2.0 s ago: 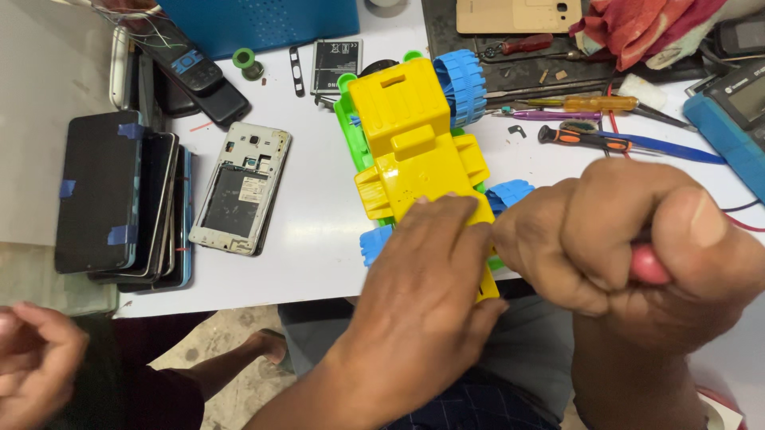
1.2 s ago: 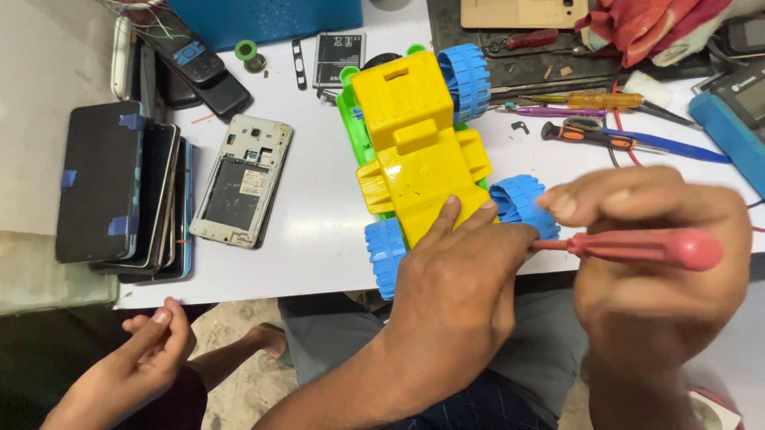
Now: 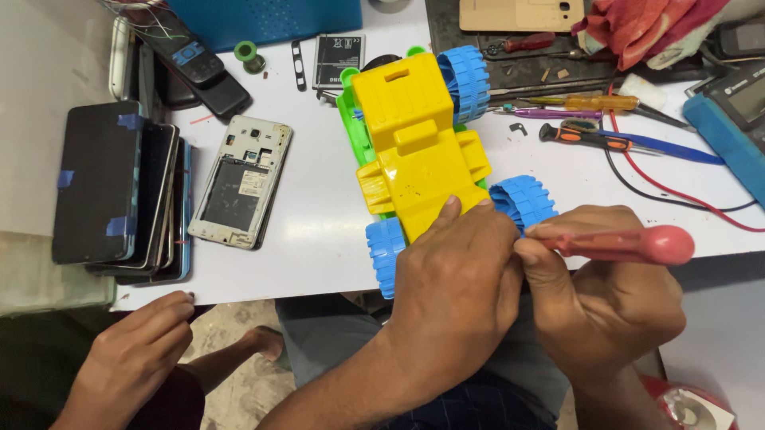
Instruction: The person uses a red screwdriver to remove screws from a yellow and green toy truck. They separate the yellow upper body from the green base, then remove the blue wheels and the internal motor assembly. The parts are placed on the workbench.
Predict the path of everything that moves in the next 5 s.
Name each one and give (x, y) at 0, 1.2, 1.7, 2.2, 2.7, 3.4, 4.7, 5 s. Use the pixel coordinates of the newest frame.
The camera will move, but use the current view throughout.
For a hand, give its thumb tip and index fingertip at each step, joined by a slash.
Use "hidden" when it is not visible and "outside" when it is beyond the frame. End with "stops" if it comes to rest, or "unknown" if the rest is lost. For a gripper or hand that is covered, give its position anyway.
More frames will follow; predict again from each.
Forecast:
red screwdriver: (604, 244) (620, 250) (614, 252) (598, 247) (613, 249) (595, 247) (612, 249) (612, 241)
right hand: (519, 230)/(545, 231) (542, 235)/(554, 228) (520, 237)/(549, 227) (529, 250)/(541, 219) (538, 240)/(546, 224) (540, 245)/(548, 226) (526, 258)/(551, 226) (538, 237)/(555, 228)

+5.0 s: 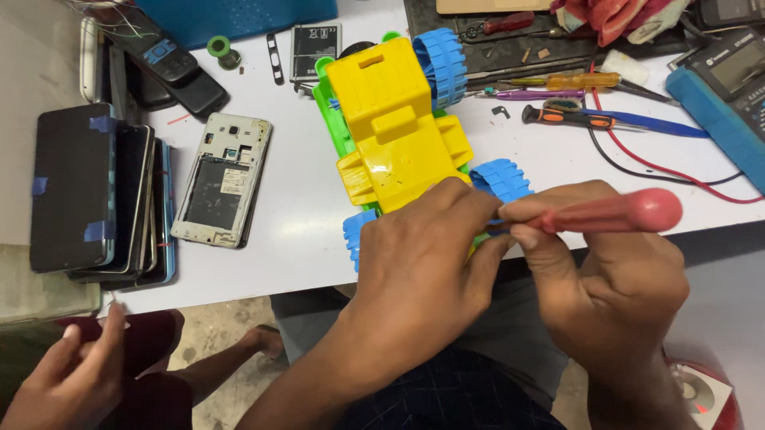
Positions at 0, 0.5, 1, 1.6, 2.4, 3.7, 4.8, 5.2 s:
red screwdriver: (592, 216) (596, 220) (587, 241) (527, 112) (524, 176) stops
yellow toy truck body: (402, 148) (402, 148) (402, 150) (405, 148) (397, 148) (263, 202) (280, 182) (279, 183)
green toy truck base: (341, 135) (341, 135) (341, 135) (341, 135) (477, 222) (434, 166) (401, 157) (400, 156)
left hand: (503, 239)/(488, 229) (502, 235)/(481, 229) (495, 244)/(491, 228) (488, 286)/(461, 151) (445, 262)/(405, 115) (329, 326)/(273, 210) (328, 301)/(288, 201) (370, 240)/(345, 170)
right hand: (517, 216)/(533, 206) (505, 220)/(519, 198) (506, 241)/(525, 209) (545, 138)/(547, 118) (486, 224)/(496, 193) (515, 209)/(500, 194) (504, 212)/(495, 198) (511, 206)/(495, 196)

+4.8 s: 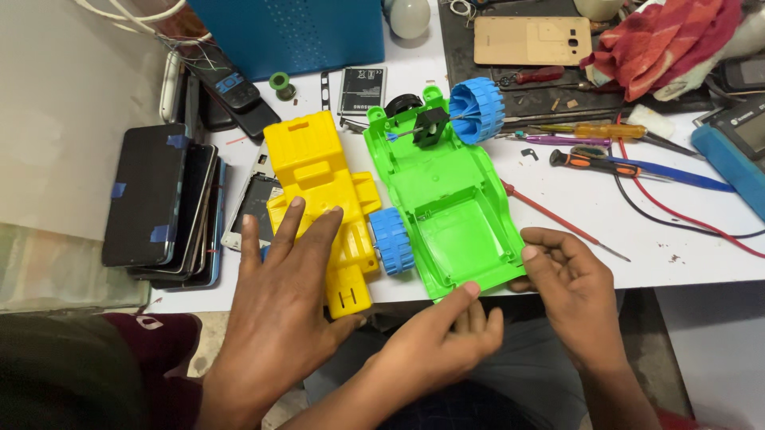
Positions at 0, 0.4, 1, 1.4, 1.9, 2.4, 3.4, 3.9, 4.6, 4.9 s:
yellow toy truck body: (320, 205) (319, 207) (319, 207) (319, 207) (319, 207) (319, 207) (319, 207) (301, 170) (66, 423) hidden
green toy truck base: (445, 193) (448, 194) (454, 201) (444, 179) (444, 179) (444, 179) (411, 226) (452, 202) (470, 156) (444, 190)
blue wheel with axle and black motor: (466, 113) (466, 113) (480, 110) (524, 155) (479, 235) (401, 192) hidden hidden hidden hidden
left hand: (356, 321)/(330, 224) (410, 265)/(395, 201) (444, 151)/(447, 151) (447, 173)/(487, 155) (407, 247)/(449, 226) (341, 207)/(364, 182) (323, 315)/(376, 241) (314, 232)/(294, 182) (384, 219)/(372, 211) (407, 215)/(394, 228)
right hand: (530, 251)/(521, 236) (538, 245)/(521, 235) (532, 250)/(520, 237) (530, 251)/(519, 237) (529, 252)/(522, 233) (529, 251)/(522, 236) (553, 236)/(527, 225) (550, 237)/(532, 222) (534, 247)/(519, 227) (525, 237)/(522, 219)

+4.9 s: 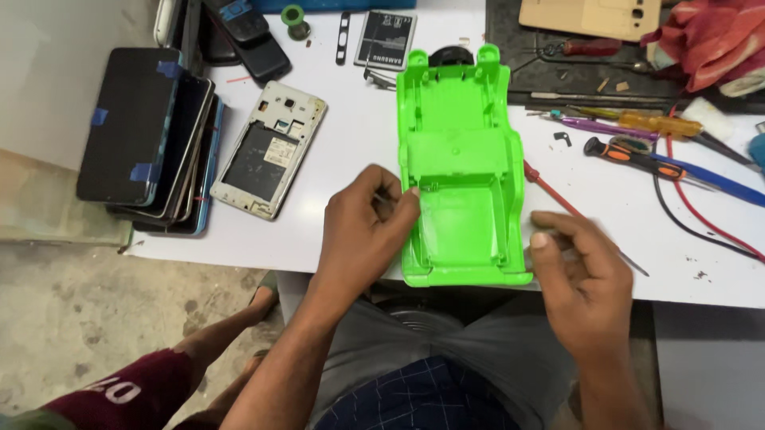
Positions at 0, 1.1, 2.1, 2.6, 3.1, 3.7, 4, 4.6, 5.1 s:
green toy truck base: (460, 173) (407, 138) (401, 141) (364, 166) (481, 118) (439, 153) (430, 152) stops
left hand: (414, 193)/(398, 205) (400, 192)/(390, 212) (385, 186)/(379, 210) (368, 144)/(430, 135) (385, 169)/(398, 144) (314, 158)/(332, 154) (330, 174)/(331, 147) (325, 172)/(332, 137) (315, 165)/(319, 125)
right hand: (536, 235)/(536, 214) (443, 201)/(437, 190) (511, 179)/(531, 131) (468, 253)/(474, 188) (575, 210)/(578, 192) (502, 262)/(507, 221) (532, 251)/(538, 228) (566, 221)/(580, 201) (580, 209)/(585, 204)

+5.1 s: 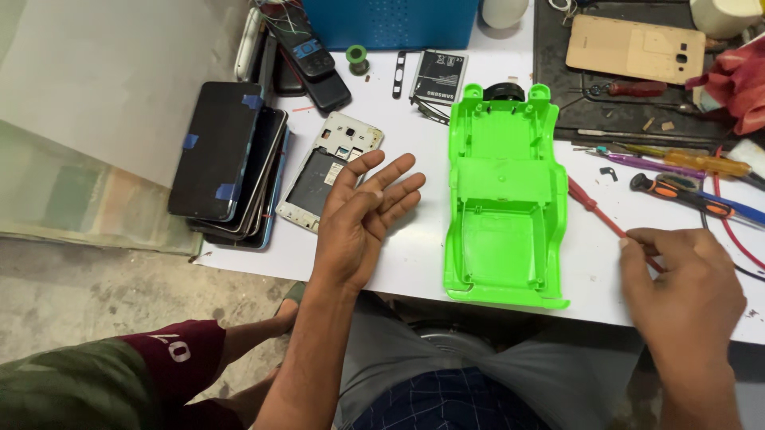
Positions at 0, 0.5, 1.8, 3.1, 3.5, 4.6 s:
yellow toy truck body: hidden hidden (447, 236) (469, 192) (482, 200) (451, 208)
blue wheel with axle and black motor: hidden outside (556, 254) (579, 241) (610, 261) (582, 262)
left hand: (377, 193)/(380, 155) (396, 180)/(399, 160) (396, 257)/(416, 237) (437, 288)/(443, 240) (491, 293)/(493, 226) (441, 268)/(467, 244)
right hand: (629, 244)/(634, 239) (408, 302)/(378, 189) (576, 203)/(518, 199) (640, 230)/(582, 192) (659, 261)/(609, 207) (611, 292)/(626, 240)

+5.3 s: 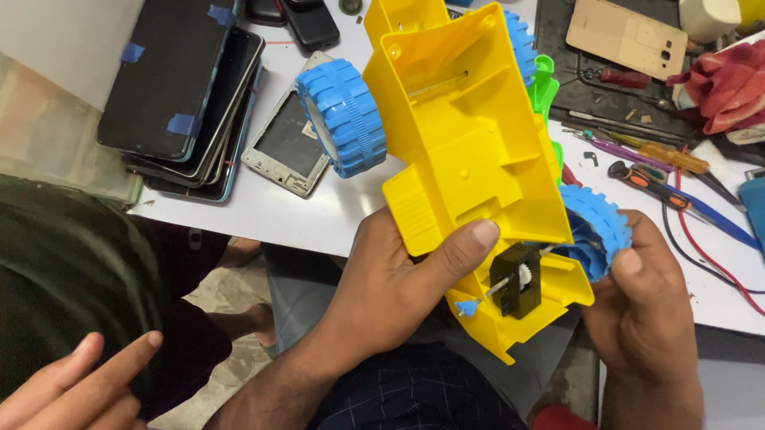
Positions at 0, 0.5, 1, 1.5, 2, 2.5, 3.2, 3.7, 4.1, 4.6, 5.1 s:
yellow toy truck body: (472, 177) (475, 179) (479, 178) (478, 183) (482, 183) (478, 192) (436, 150) (427, 152) (427, 157) (433, 160) (428, 150)
blue wheel with axle and black motor: (574, 242) (606, 246) (634, 237) (621, 247) (593, 264) (664, 278) (625, 266) (552, 299) (526, 302) (500, 282) (591, 328)
left hand: (482, 234)/(494, 208) (488, 232)/(496, 210) (488, 232)/(502, 209) (489, 235)/(500, 215) (483, 238)/(501, 215) (475, 236)/(492, 217) (487, 212)/(489, 182) (470, 218)/(479, 190) (464, 229)/(477, 214) (470, 227)/(479, 201) (454, 212)/(463, 211)
right hand: (629, 256)/(592, 216) (679, 234)/(614, 210) (684, 232)/(619, 199) (723, 250)/(641, 206) (665, 281)/(629, 258) (763, 277)/(697, 219) (599, 325)/(694, 286) (524, 328)/(606, 312) (499, 339)/(577, 324) (491, 319)/(548, 299) (641, 343)/(700, 308)

